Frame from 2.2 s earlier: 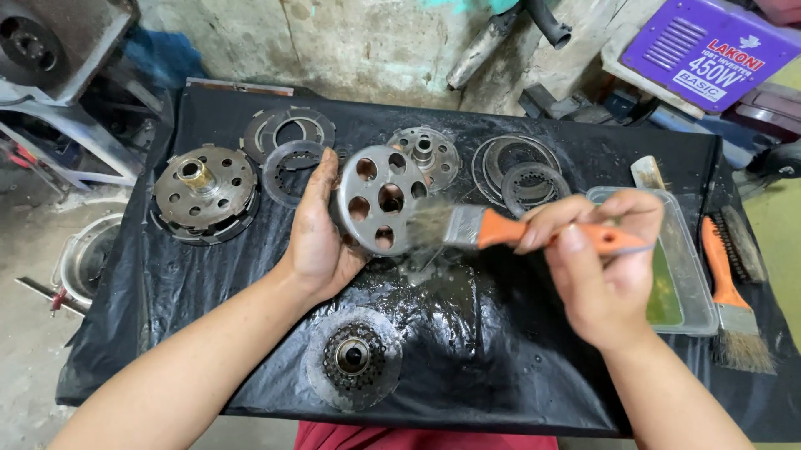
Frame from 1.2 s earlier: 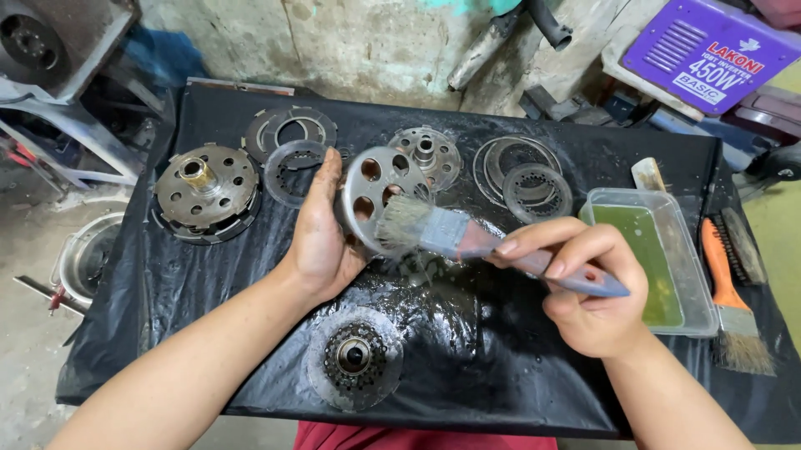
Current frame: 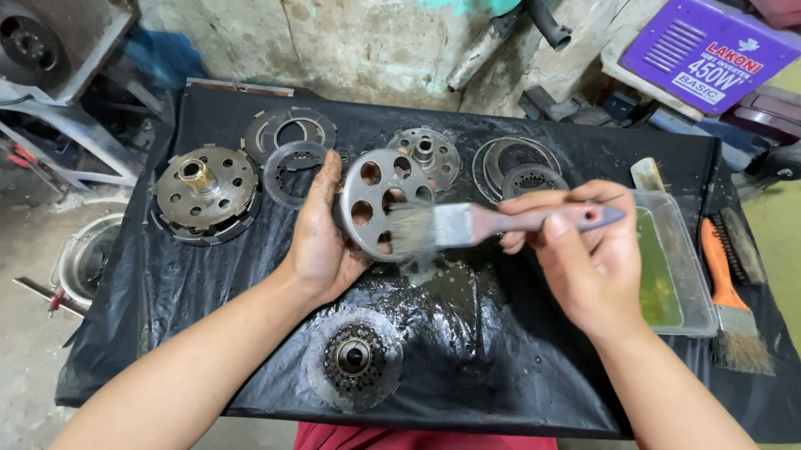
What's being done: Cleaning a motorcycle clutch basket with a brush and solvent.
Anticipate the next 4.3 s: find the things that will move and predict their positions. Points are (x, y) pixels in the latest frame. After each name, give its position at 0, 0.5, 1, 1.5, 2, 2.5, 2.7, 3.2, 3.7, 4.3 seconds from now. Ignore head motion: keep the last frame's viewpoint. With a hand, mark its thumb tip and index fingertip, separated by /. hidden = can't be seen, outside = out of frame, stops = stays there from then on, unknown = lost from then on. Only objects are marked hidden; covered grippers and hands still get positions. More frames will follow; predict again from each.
silver perforated clutch basket: (386, 205) (388, 206) (391, 208) (391, 207) (392, 207) (376, 193) (379, 196) (372, 195) (362, 189) (386, 172)
paintbrush with orange and gray handle: (498, 224) (521, 203) (481, 254) (508, 221) (498, 221) (491, 265) (505, 240) (502, 258) (511, 252) (549, 225)
left hand: (329, 154)/(411, 156) (334, 152)/(412, 153) (340, 155)/(415, 161) (341, 154)/(416, 156) (341, 153)/(418, 158) (317, 146)/(399, 141) (324, 150)/(396, 141) (315, 148)/(393, 137) (329, 164)/(352, 149) (357, 154)/(365, 162)
right hand: (555, 223)/(575, 201) (577, 204)/(605, 193) (562, 292)/(568, 282) (584, 255)/(591, 246) (553, 263)/(566, 264) (565, 320)/(559, 309) (572, 279)/(582, 271) (573, 306)/(566, 294) (584, 303)/(583, 285) (643, 283)/(642, 266)

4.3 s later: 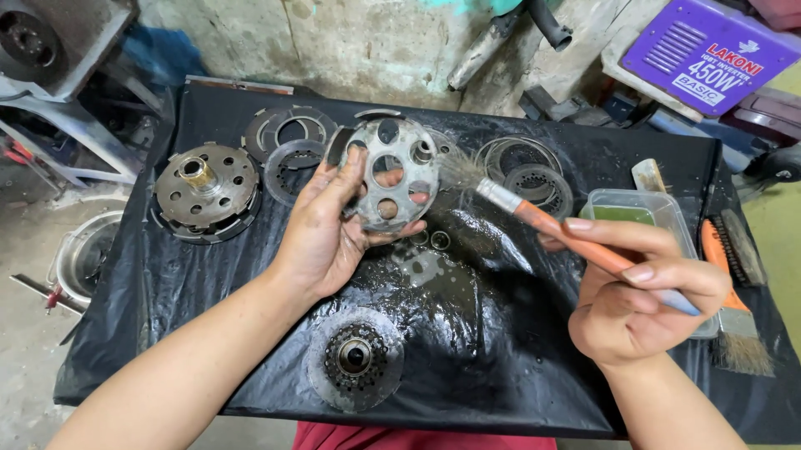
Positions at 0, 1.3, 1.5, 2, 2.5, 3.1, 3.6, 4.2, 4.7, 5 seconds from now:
silver perforated clutch basket: (387, 172) (410, 221) (409, 222) (411, 230) (402, 223) (398, 218) (399, 221) (404, 226) stops
paintbrush with orange and gray handle: (551, 226) (465, 258) (476, 237) (472, 245) (479, 245) (464, 286) (474, 251) (487, 259) (493, 262) (504, 256)
left hand: (358, 154)/(366, 162) (374, 163)/(420, 177) (374, 164)/(420, 173) (379, 170)/(422, 176) (371, 167)/(415, 170) (365, 160)/(417, 172) (366, 163)/(416, 167) (379, 170)/(425, 171) (388, 180)/(436, 177) (381, 173)/(433, 177)
right hand: (645, 286)/(644, 268) (491, 312)/(499, 304) (506, 290)/(516, 287) (509, 300)/(511, 293) (507, 312)/(513, 295) (521, 335)/(524, 329) (518, 270)/(546, 243) (532, 280)/(557, 265) (532, 275)/(556, 272) (540, 282)/(554, 295)

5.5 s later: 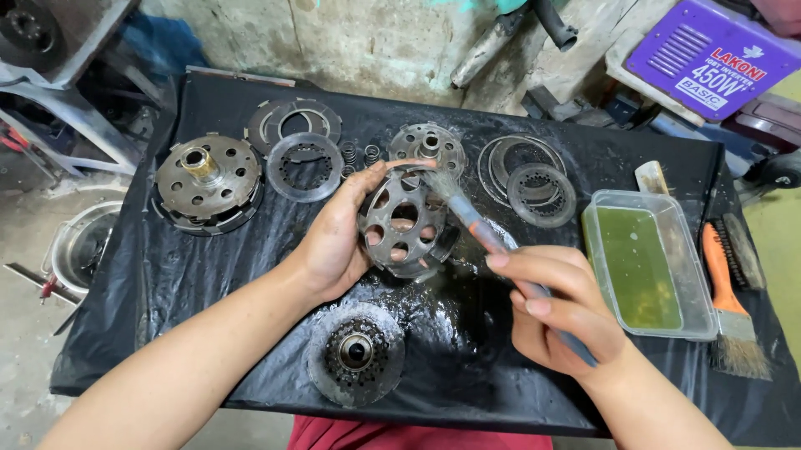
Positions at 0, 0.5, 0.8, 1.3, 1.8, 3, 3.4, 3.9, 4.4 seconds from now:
paintbrush with orange and gray handle: (496, 247) (467, 259) (468, 258) (468, 261) (483, 272) (456, 260) (438, 281) (439, 290) (461, 279)
left hand: (385, 163)/(435, 167) (388, 171)/(434, 170) (389, 165)/(437, 170) (391, 169)/(435, 169) (387, 169)/(429, 162) (376, 158)/(426, 150) (377, 163)/(425, 158) (385, 168)/(425, 172) (386, 168)/(418, 170)
right hand: (526, 296)/(534, 304) (471, 325)/(455, 284) (473, 326)/(460, 275) (474, 313)/(463, 268) (491, 295)/(515, 283) (491, 314)/(478, 304) (447, 342)/(436, 289) (455, 353)/(437, 303) (500, 331)/(484, 324)

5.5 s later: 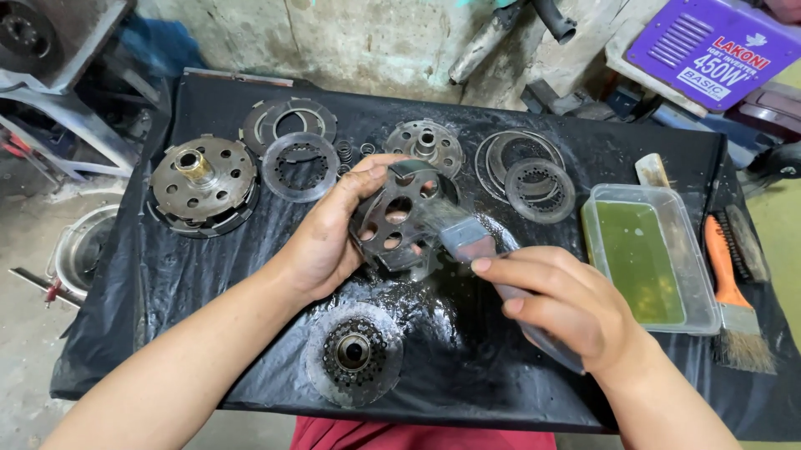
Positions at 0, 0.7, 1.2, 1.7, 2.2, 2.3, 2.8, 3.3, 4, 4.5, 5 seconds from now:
paintbrush with orange and gray handle: (488, 260) (456, 296) (463, 267) (465, 256) (452, 264) (457, 253) (483, 259) (463, 278) (469, 277) (472, 276) (461, 274)
left hand: (385, 172)/(413, 167) (388, 179)/(419, 173) (385, 172)/(419, 166) (382, 170)/(413, 167) (381, 172)/(422, 168) (377, 167)/(408, 167) (368, 164)/(396, 160) (378, 170)/(406, 169) (385, 174)/(415, 170) (379, 170)/(407, 166) (387, 177)/(417, 169)
right hand: (519, 314)/(514, 301) (491, 336)/(484, 329) (496, 312)/(494, 311) (491, 303)/(504, 288) (482, 307)/(483, 291) (478, 297)/(480, 281) (493, 284)/(510, 267) (461, 317)/(483, 288) (480, 310)/(497, 293) (491, 318)/(503, 298) (477, 301)/(495, 286)

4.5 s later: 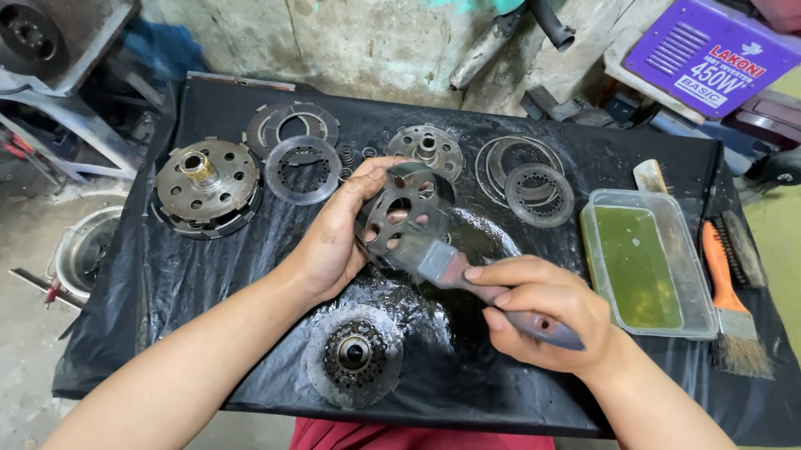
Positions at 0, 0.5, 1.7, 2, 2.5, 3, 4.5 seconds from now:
silver perforated clutch basket: (405, 219) (410, 221) (408, 216) (414, 212) (402, 195) (427, 198) (404, 185)
paintbrush with orange and gray handle: (473, 279) (462, 276) (488, 256) (487, 260) (557, 220) (644, 191) (679, 199)
left hand: (383, 173)/(410, 170) (391, 181)/(419, 173) (389, 180)/(404, 177) (383, 172)/(397, 178) (350, 169)/(370, 165) (368, 203)/(383, 197) (318, 150)/(408, 151)
right hand: (492, 320)/(504, 300) (478, 303)/(496, 288) (504, 301)/(524, 290) (500, 308)/(516, 302) (577, 264)/(616, 255) (672, 222)/(730, 221) (701, 196)/(727, 150)

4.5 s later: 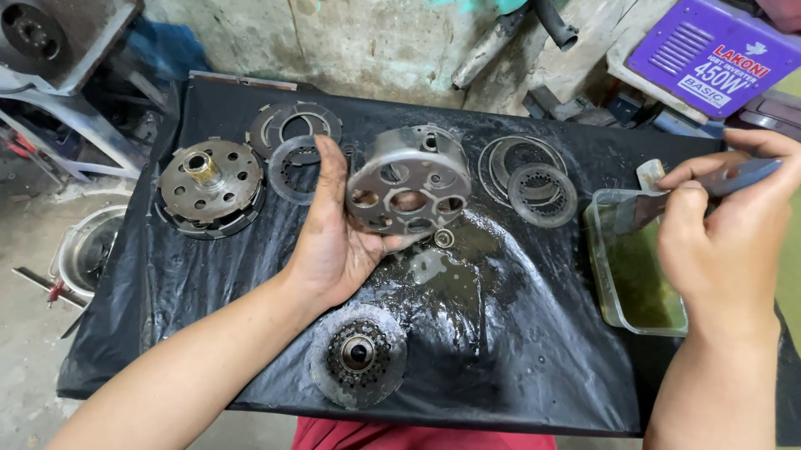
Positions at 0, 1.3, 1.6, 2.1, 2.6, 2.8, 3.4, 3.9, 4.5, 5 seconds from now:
silver perforated clutch basket: (407, 183) (414, 195) (414, 195) (417, 203) (410, 209) (406, 207) (410, 211) (410, 205) (412, 203) (405, 199)
paintbrush with orange and gray handle: (682, 196) (550, 220) (550, 228) (519, 218) (485, 258) (471, 275) (480, 268) (505, 237) (534, 221) (549, 213)
left hand: (321, 148)/(411, 149) (370, 164)/(420, 143) (375, 164)/(414, 131) (379, 170)/(422, 141) (385, 169)/(426, 146) (384, 162)/(425, 144) (390, 173)/(429, 149) (372, 160)/(428, 147) (371, 156)/(431, 147) (363, 155)/(424, 140)
right hand: (704, 193)/(730, 147) (591, 250)/(654, 245) (587, 266)/(650, 257) (552, 275)/(572, 288) (510, 337)/(498, 276) (497, 353)/(479, 299) (499, 345)/(486, 295) (527, 292)/(568, 301) (574, 235)/(626, 229) (600, 211)/(645, 207)

